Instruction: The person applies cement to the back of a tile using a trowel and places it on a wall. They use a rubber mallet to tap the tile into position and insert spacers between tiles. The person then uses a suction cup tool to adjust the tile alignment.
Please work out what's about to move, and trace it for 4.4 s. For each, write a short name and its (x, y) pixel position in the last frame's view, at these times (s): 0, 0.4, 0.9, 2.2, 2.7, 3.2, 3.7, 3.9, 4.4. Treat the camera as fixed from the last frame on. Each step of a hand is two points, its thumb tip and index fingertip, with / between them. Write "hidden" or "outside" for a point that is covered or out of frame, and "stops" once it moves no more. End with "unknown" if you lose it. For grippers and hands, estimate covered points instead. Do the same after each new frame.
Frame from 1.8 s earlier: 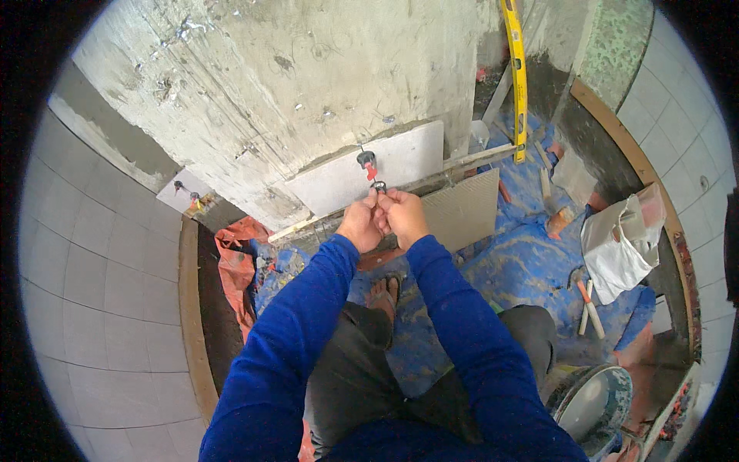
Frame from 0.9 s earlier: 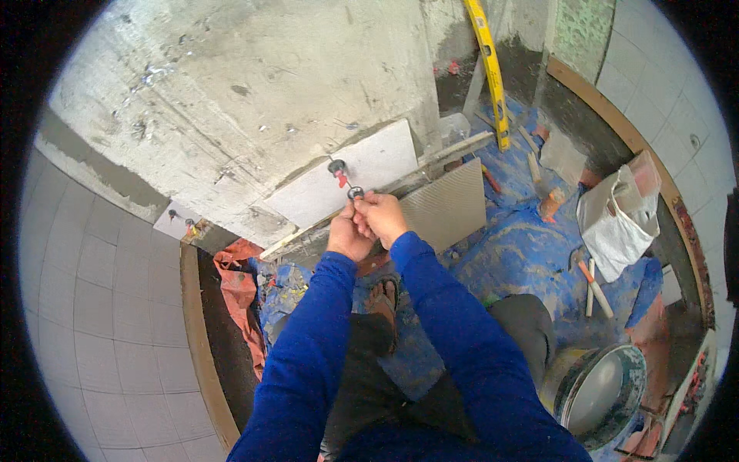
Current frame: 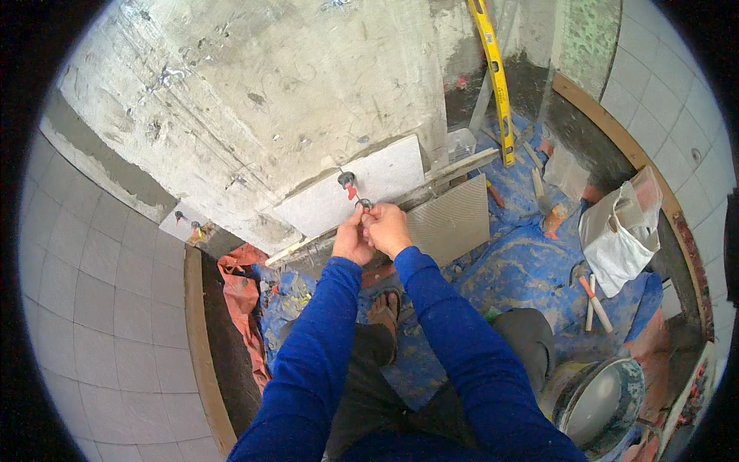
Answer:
left hand: (356, 203)/(368, 209) (368, 202)/(367, 215) (355, 211)/(372, 212) (367, 199)/(372, 203) (368, 206)/(365, 215) (343, 185)/(361, 192) (357, 177)/(364, 186) (355, 175)/(362, 184) (357, 175)/(360, 179)
right hand: (365, 216)/(364, 220) (368, 216)/(371, 217) (364, 217)/(369, 226) (369, 218)/(375, 217) (368, 220)/(375, 222) (357, 192)/(366, 204) (351, 191)/(356, 196) stops

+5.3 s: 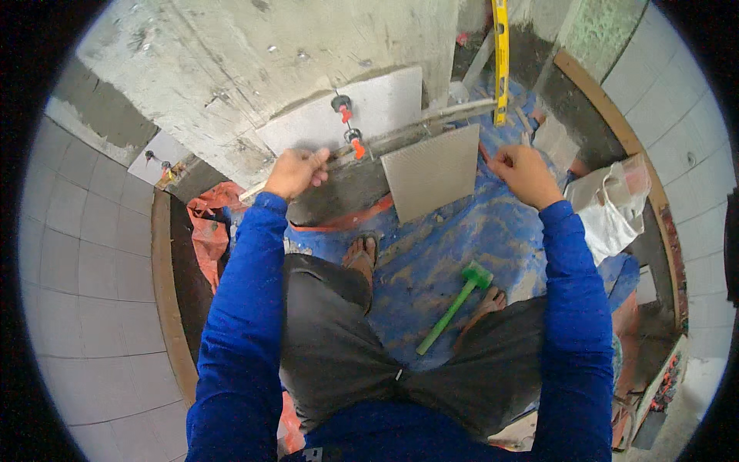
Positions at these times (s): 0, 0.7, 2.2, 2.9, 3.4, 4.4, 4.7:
left hand: (329, 151)/(322, 170) (338, 114)/(315, 132) (266, 151)/(265, 159) (279, 148)/(274, 149) (278, 150)/(272, 154) (378, 142)/(374, 122) (379, 135)/(370, 111)
right hand: (490, 165)/(498, 166) (480, 158)/(484, 155) (547, 164)/(550, 168) (543, 166)/(549, 176) (546, 178)/(547, 184) (502, 188)/(507, 186) (499, 190)/(504, 190)

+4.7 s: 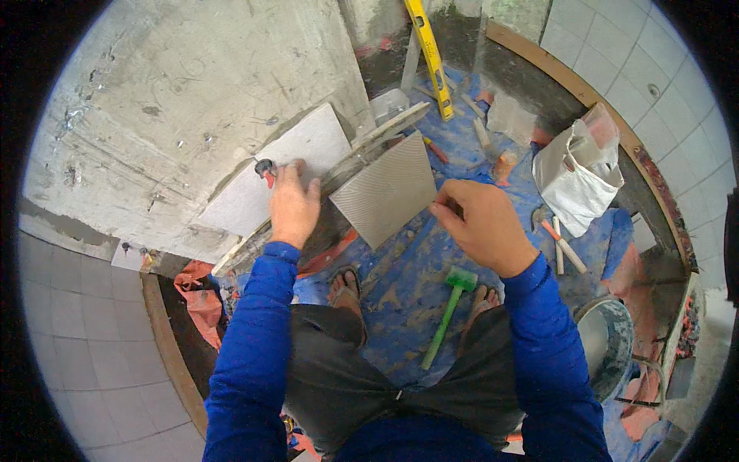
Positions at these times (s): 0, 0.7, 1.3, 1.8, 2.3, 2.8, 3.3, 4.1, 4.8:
green rubber mallet: (451, 305) (455, 302) (411, 234) (353, 215) (337, 202) (331, 206) (335, 220) (349, 205) (343, 232)
left hand: (315, 181)/(300, 159) (346, 196)/(342, 180) (302, 183)/(302, 164) (298, 182)/(300, 165) (302, 171)/(308, 153) (300, 169)/(308, 152) (300, 169)/(306, 155) (297, 175)/(307, 155) (266, 195)/(269, 211)
right hand: (438, 209)/(446, 206) (444, 304)/(461, 300) (387, 251)/(397, 247) (338, 230)/(343, 226) (331, 222)/(337, 224) (325, 224)/(331, 226) (326, 229)/(332, 226) (342, 215)/(327, 235) (351, 236)/(343, 259)

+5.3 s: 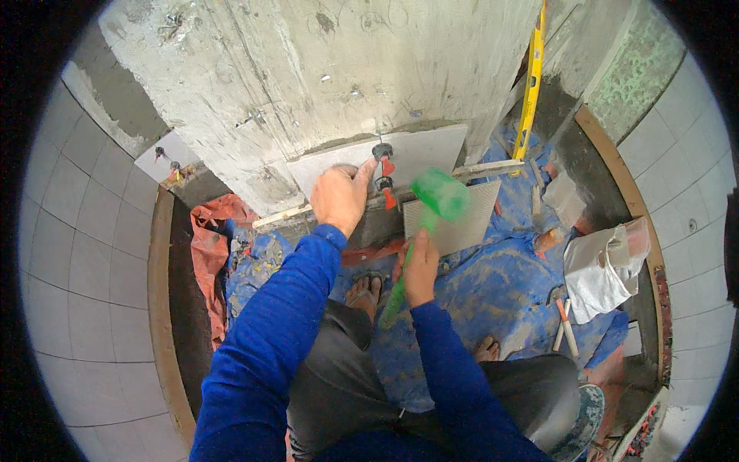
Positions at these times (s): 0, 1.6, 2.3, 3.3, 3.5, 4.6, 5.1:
green rubber mallet: (427, 225) (584, 200) (509, 194) (503, 197) stops
left hand: (373, 163)/(358, 185) (432, 313)/(428, 303) (460, 281)/(444, 284) (344, 312)/(317, 328) (335, 341)/(314, 353) (268, 240)/(254, 247) (245, 172)/(226, 186)
right hand: (425, 230)/(407, 248) (568, 205)/(569, 215) (503, 191)/(508, 197) (493, 194)/(498, 197) (491, 197)/(496, 200) (486, 190)/(489, 190) (488, 195)/(490, 196)

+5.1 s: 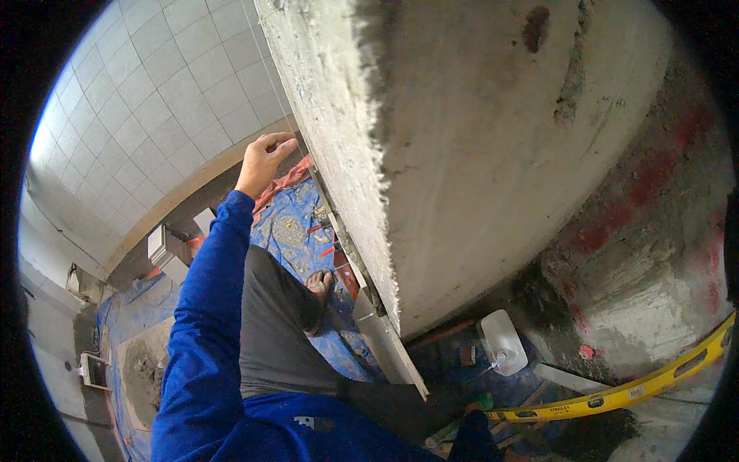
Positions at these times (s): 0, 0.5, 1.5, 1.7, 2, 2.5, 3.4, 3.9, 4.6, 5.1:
green rubber mallet: (464, 416) (469, 412) (478, 410) (475, 416) (477, 419) (412, 436) (361, 330) (365, 334) (364, 331) (433, 406)
left hand: (293, 142)/(290, 138) (309, 225)/(300, 208) (342, 236)/(326, 207) (347, 239)/(329, 211) (341, 249)/(329, 213) (365, 268)/(340, 225) (373, 272)/(344, 224) (373, 271)/(342, 224) (376, 276)/(344, 226) (368, 272)/(355, 245)
right hand: (466, 395)/(468, 398) (468, 397)/(471, 399) (473, 402)/(477, 400) (474, 405)/(477, 404) (472, 417)/(476, 415) (394, 430)/(412, 424) (353, 343)/(371, 329) (359, 348)/(379, 335) (360, 348)/(380, 335) (407, 394)/(421, 393)

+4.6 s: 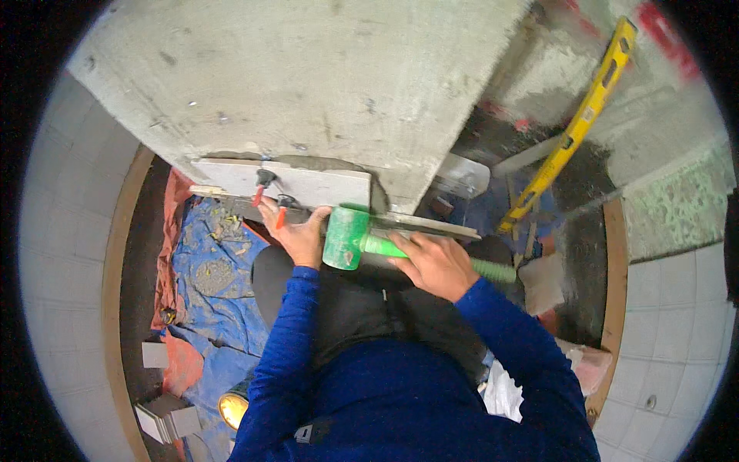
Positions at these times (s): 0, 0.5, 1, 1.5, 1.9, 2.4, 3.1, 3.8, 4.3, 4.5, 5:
green rubber mallet: (381, 246) (499, 227) (474, 207) (463, 213) (453, 219) (453, 227) (460, 224) (469, 215) (489, 213) (526, 207) (589, 175)
left hand: (331, 206)/(263, 198) (322, 210)/(287, 203) (328, 234)/(301, 220) unknown
right hand: (394, 262)/(396, 234) (473, 242)/(477, 233) (458, 212)/(454, 214) (447, 225)/(453, 227) (438, 227)/(449, 226) (436, 235)/(447, 225) (441, 231)/(451, 223) (454, 218)/(461, 223) (482, 205)/(480, 209) (525, 186)/(523, 175) (607, 135)/(582, 121)

